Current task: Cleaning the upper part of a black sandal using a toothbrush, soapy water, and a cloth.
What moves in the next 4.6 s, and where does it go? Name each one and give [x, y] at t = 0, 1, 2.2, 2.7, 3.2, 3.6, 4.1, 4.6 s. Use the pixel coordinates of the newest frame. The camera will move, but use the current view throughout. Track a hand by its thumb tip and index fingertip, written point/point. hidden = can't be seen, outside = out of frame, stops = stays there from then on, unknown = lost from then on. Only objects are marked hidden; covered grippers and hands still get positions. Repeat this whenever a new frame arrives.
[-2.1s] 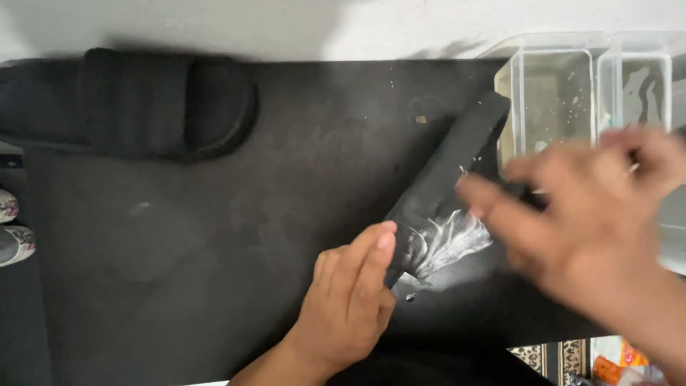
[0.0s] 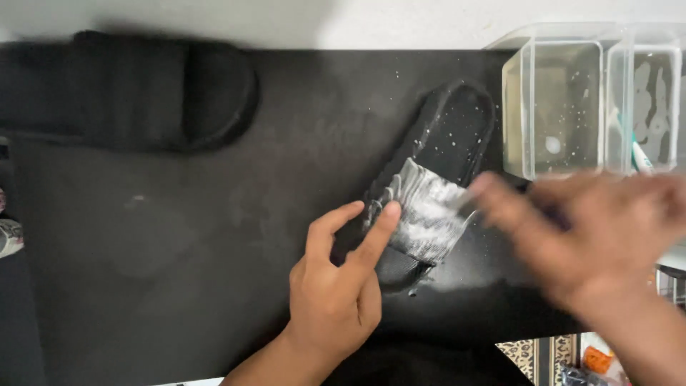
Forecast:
black slide sandal: [427, 191] [425, 187] [421, 187] [419, 189] [422, 183] [412, 179] [420, 177] [383, 228]
black-handled brush: [531, 198] [460, 251] [467, 252] [501, 241] outside [678, 144] [682, 152] [682, 152]
navy blue cloth: hidden [583, 218] [583, 218] [583, 218] [583, 218] [583, 218] [551, 231] [530, 274]
left hand: [351, 253]/[392, 213] [334, 244]/[361, 196] [413, 284]/[343, 187] [420, 286]/[347, 188] [434, 275]/[359, 204] [418, 285]/[350, 185] [421, 291]/[359, 147] [310, 297]/[349, 191]
right hand: [482, 205]/[477, 195] [502, 236]/[482, 212] [505, 243]/[486, 238] [519, 253]/[513, 253] outside outside [507, 259]/[551, 237] [519, 283]/[534, 254]

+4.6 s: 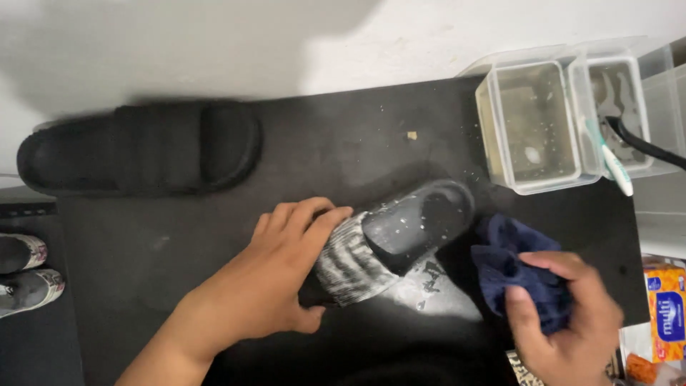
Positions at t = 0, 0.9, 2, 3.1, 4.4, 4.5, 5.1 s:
black slide sandal: [381, 244] [378, 251] [389, 183] [392, 180] [402, 202] [402, 202] [395, 205]
navy blue cloth: [520, 273] [424, 228] [505, 249] [433, 222] [482, 247] [482, 250] [472, 274]
left hand: [321, 316]/[346, 215] [328, 315]/[352, 217] [399, 263]/[329, 180] [395, 266]/[339, 183] [372, 235]/[374, 200] [369, 219]/[389, 188] [387, 233]/[366, 197]
right hand: [511, 283]/[521, 255] [413, 250]/[404, 225] [546, 269]/[552, 226] [423, 244]/[439, 202] [484, 261]/[499, 220] [483, 263]/[495, 223] [489, 302]/[474, 271]

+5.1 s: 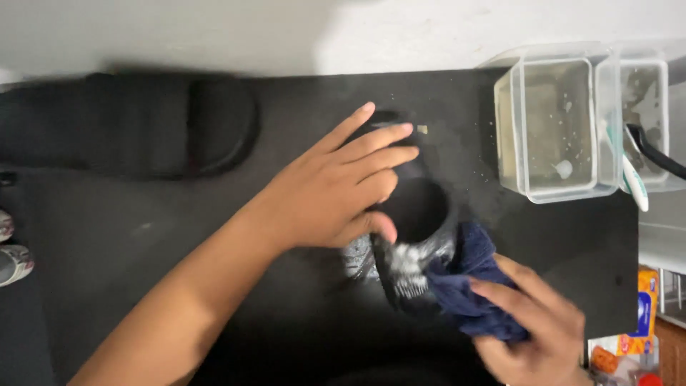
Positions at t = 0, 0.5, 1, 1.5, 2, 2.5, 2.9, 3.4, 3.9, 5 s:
black slide sandal: [407, 212] [387, 231] [387, 224] [390, 227] [392, 229] [390, 233] [386, 237] [389, 226] [391, 227] [384, 231]
navy blue cloth: [477, 284] [456, 235] [412, 276] [425, 289] [463, 287] [444, 210] [451, 233] [422, 284] [455, 322] [457, 254]
left hand: [398, 244]/[375, 199] [403, 201]/[402, 176] [394, 186]/[394, 174] [394, 189]/[392, 182] [403, 199]/[395, 178] [398, 202]/[394, 177] [395, 200]/[395, 179] [390, 196]/[393, 186] [390, 195]/[395, 177] [397, 205]/[395, 176]
right hand: [492, 315]/[479, 283] [463, 243]/[457, 194] [368, 319]/[352, 307] [385, 346]/[372, 321] [447, 348]/[454, 292] [426, 199]/[422, 164] [443, 242]/[446, 194] [354, 323]/[345, 298] [441, 368]/[428, 351] [460, 277]/[458, 239]

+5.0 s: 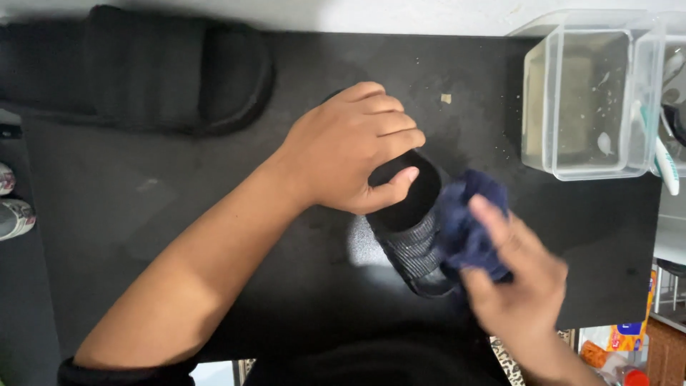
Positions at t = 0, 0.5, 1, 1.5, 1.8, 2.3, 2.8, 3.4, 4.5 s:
navy blue cloth: [472, 227] [443, 221] [478, 219] [450, 229] [509, 241] [487, 260] [468, 214] [465, 272] [547, 304]
left hand: [414, 172]/[413, 142] [416, 171]/[414, 143] [415, 171]/[415, 146] [418, 165]/[418, 140] [410, 164]/[418, 141] [413, 153]/[420, 142] [413, 149]/[417, 143] [412, 158]/[414, 143] [397, 175]/[371, 141]
right hand: [472, 252]/[474, 211] [414, 244]/[453, 193] [465, 210]/[481, 170] [457, 250]/[485, 202] [485, 234]/[495, 197] [486, 272]/[475, 211] [462, 240]/[472, 184] [468, 309]/[462, 250] [547, 324]/[514, 281]

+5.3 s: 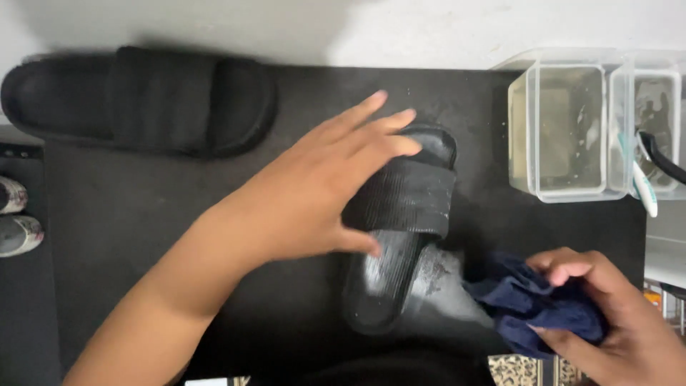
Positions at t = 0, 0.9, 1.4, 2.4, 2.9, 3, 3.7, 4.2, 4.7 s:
black slide sandal: [402, 223] [418, 202] [415, 202] [415, 201] [416, 200] [416, 200] [418, 198] [420, 197] [399, 221]
navy blue cloth: [536, 306] [422, 259] [407, 260] [415, 263] [416, 271] [424, 290] [441, 269] [437, 278] [499, 346]
left hand: [378, 259]/[407, 166] [402, 221]/[416, 140] [405, 223]/[415, 133] [407, 219]/[398, 143] [411, 215]/[408, 130] [413, 216]/[408, 129] [411, 218]/[401, 133] [408, 214]/[408, 127] [383, 225]/[432, 177]
right hand: [542, 331]/[547, 287] [388, 272]/[410, 222] [408, 314]/[412, 260] [408, 267]/[420, 235] [410, 293]/[401, 246] [427, 322]/[406, 283] [437, 280]/[439, 232] [444, 303]/[407, 262] outside/[552, 374]

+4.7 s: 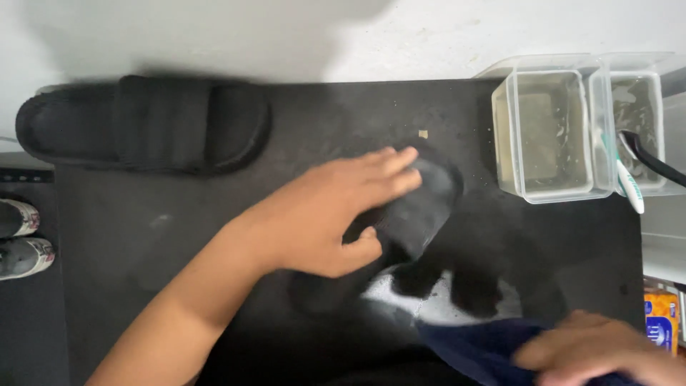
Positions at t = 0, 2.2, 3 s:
black slide sandal: [386, 227] [403, 218] [390, 230]
navy blue cloth: [493, 348] [494, 247] [467, 244]
left hand: [371, 232]/[416, 184] [417, 226]/[377, 152] [383, 273]/[387, 166]
right hand: outside/[546, 374] [483, 267]/[542, 220] [446, 247]/[479, 216]

